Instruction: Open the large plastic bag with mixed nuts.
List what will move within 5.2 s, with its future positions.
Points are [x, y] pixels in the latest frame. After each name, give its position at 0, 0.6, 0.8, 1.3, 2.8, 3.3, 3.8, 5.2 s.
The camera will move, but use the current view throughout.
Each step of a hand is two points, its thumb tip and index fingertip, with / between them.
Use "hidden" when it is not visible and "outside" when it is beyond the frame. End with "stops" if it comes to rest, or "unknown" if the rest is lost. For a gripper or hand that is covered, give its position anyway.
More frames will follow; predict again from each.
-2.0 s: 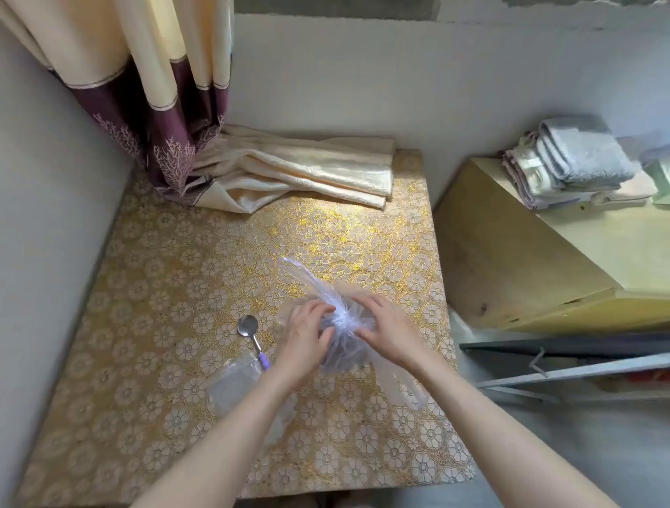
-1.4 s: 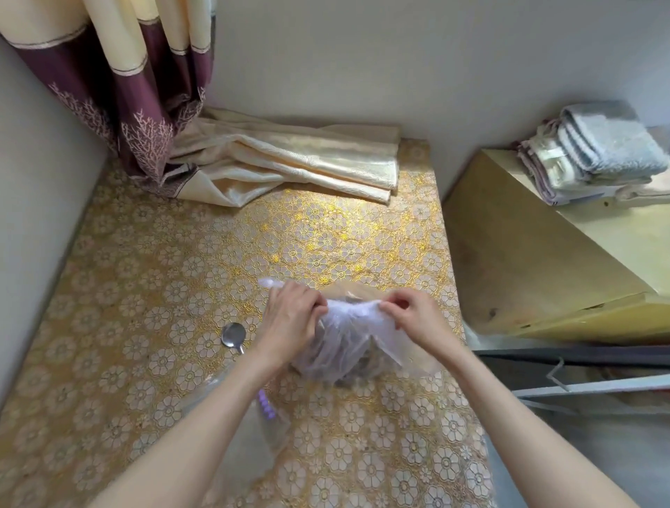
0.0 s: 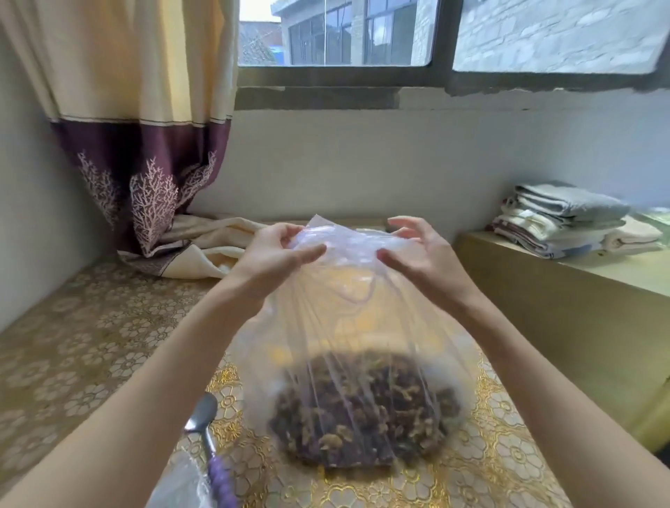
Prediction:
large plastic bag of mixed nuts: [356, 361] [359, 382] [364, 436] [349, 442] [366, 404] [371, 416] [371, 443] [384, 448]
left hand: [324, 241]/[317, 233] [215, 262]/[226, 281] [239, 263]/[261, 273] [153, 348]/[164, 342] [311, 389]/[315, 315] [275, 357]/[277, 378] [244, 367]/[254, 363] [292, 386]/[285, 359]
right hand: [378, 248]/[384, 226] [477, 223]/[491, 217] [337, 259]/[331, 254] [459, 330]/[504, 369] [408, 352]/[463, 322] [479, 361]/[457, 357] [496, 375]/[474, 376] [479, 400]/[486, 427]

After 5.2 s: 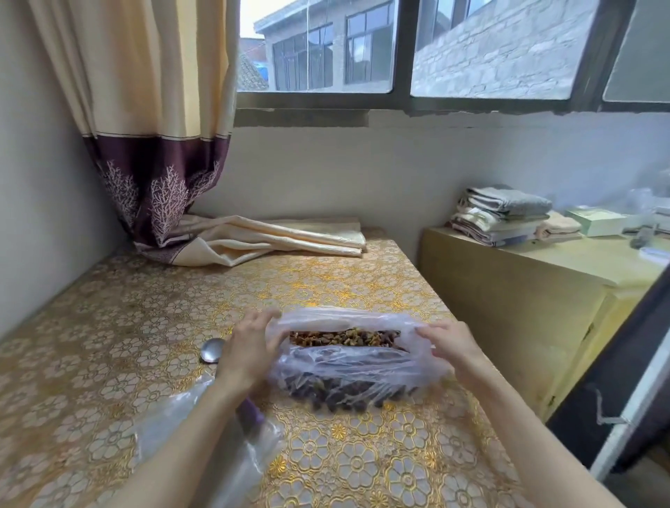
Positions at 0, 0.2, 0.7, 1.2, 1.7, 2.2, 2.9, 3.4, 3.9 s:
left hand: [286, 327]/[280, 311] [280, 312]/[278, 329] [269, 316]/[266, 308] [293, 317]/[292, 331] [286, 309]/[290, 300] [298, 412]/[305, 386] [278, 352]/[254, 341] [250, 345]/[254, 350] [217, 409]/[192, 364]
right hand: [418, 332]/[422, 347] [420, 314]/[412, 315] [418, 303]/[413, 308] [398, 315]/[409, 317] [412, 298]/[406, 300] [410, 383]/[418, 381] [423, 352]/[444, 365] [444, 357]/[439, 359] [408, 368]/[416, 343]

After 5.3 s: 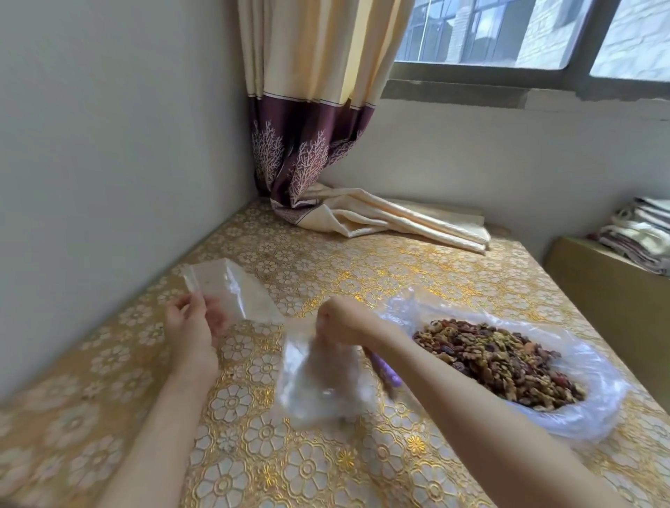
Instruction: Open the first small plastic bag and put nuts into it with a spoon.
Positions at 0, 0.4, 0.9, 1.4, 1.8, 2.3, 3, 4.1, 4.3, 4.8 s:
small clear zip bag: [230, 293] [245, 281] [394, 310] [383, 310] [389, 293] [399, 320] [389, 308] [378, 327] [379, 337] [387, 340]
stack of small clear zip bags: [322, 375] [297, 318] [318, 328] stops
left hand: [195, 291]/[198, 291] [231, 280]/[235, 279] [417, 332]/[413, 323] [411, 342]/[414, 344] [408, 340]/[417, 333] [388, 319]/[397, 315] [391, 338]/[397, 332] [418, 387]/[426, 299] [405, 378]/[411, 299] [411, 369]/[407, 311]
right hand: [327, 324]/[324, 327] [334, 285]/[333, 282] [429, 324]/[402, 329] [408, 330]/[396, 332] [406, 334]/[403, 338] [412, 333]/[416, 349] [442, 328]/[454, 333] [411, 342]/[409, 310] [404, 346]/[405, 339] [409, 333]/[413, 326]

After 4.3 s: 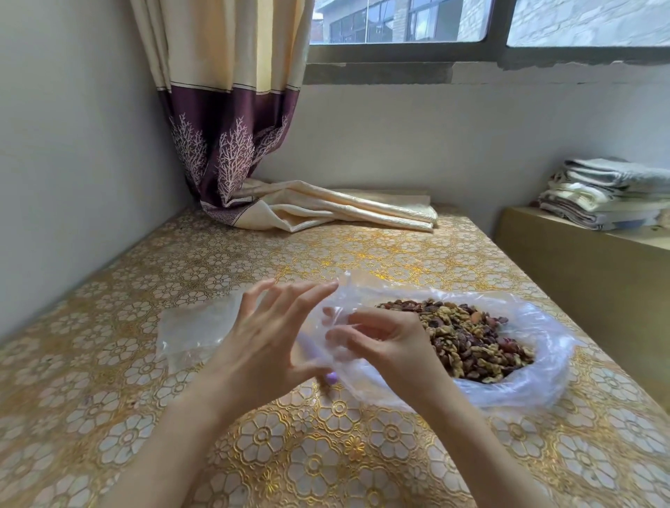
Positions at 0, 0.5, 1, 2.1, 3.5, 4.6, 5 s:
small clear zip bag: [298, 328] [307, 331] [235, 296] [303, 313] [330, 326] [324, 331] [314, 326]
metal spoon with purple handle: [327, 372] [327, 372] [297, 335] [455, 260] [485, 299] [389, 305] [461, 272]
left hand: [338, 371]/[334, 280] [339, 360]/[330, 294] [275, 312]/[236, 254] [344, 313]/[319, 270] [373, 345]/[341, 282] [370, 332]/[337, 283] [362, 320]/[330, 287]
right hand: [325, 333]/[322, 325] [328, 318]/[334, 309] [297, 355]/[312, 343] [504, 251]/[491, 256] [514, 273]/[497, 287] [424, 284]/[408, 288] [507, 264]/[491, 260]

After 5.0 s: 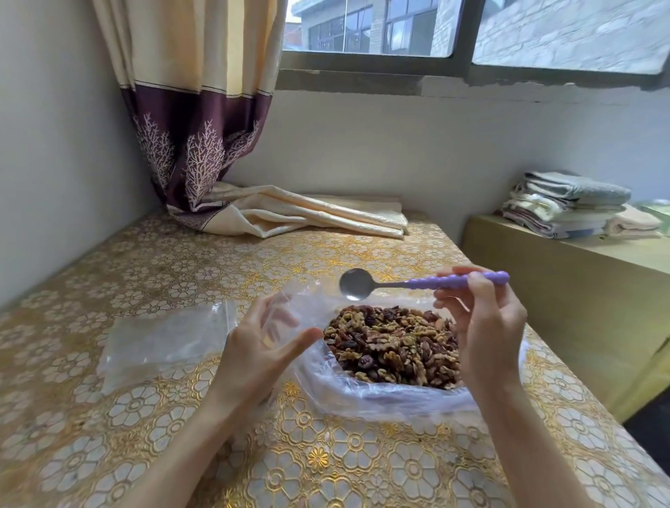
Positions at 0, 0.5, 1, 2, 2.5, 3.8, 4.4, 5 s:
small clear zip bag: [278, 337] [280, 337] [282, 338] [287, 340] [276, 333] [287, 334] [294, 336] [292, 336]
metal spoon with purple handle: [421, 283] [444, 303] [432, 310] [352, 312] [435, 283] [459, 301] [371, 307] [449, 285]
left hand: [325, 332]/[296, 296] [325, 335]/[299, 304] [327, 339]/[300, 308] [326, 340]/[300, 299] [321, 329]/[292, 292] [329, 340]/[300, 295] stops
right hand: [466, 274]/[451, 270] [471, 281]/[461, 288] [461, 295]/[430, 312] [390, 295]/[371, 303] [480, 272]/[462, 275] [502, 287]/[488, 296] [406, 286]/[388, 296] [487, 266]/[468, 278]

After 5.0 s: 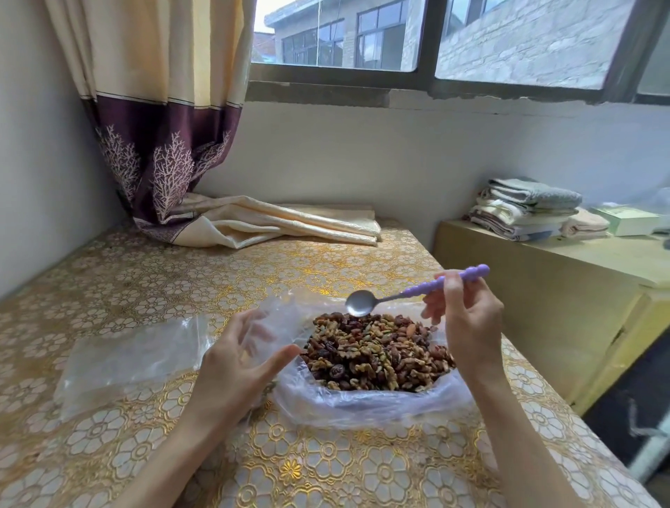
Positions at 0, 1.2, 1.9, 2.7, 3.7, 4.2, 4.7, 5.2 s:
metal spoon with purple handle: [415, 290] [412, 312] [331, 317] [441, 305] [414, 307] [380, 299] [362, 301] [414, 312]
left hand: [300, 354]/[273, 308] [302, 355]/[275, 312] [305, 356]/[285, 321] [291, 343]/[272, 312] [301, 347]/[273, 307] [304, 351]/[278, 306] [304, 355]/[272, 303] [301, 354]/[274, 310]
right hand: [448, 271]/[432, 283] [440, 299]/[416, 311] [361, 295]/[345, 306] [470, 280]/[446, 301] [439, 285]/[418, 308] [417, 273]/[392, 298] [398, 287]/[379, 291] [435, 283]/[416, 311]

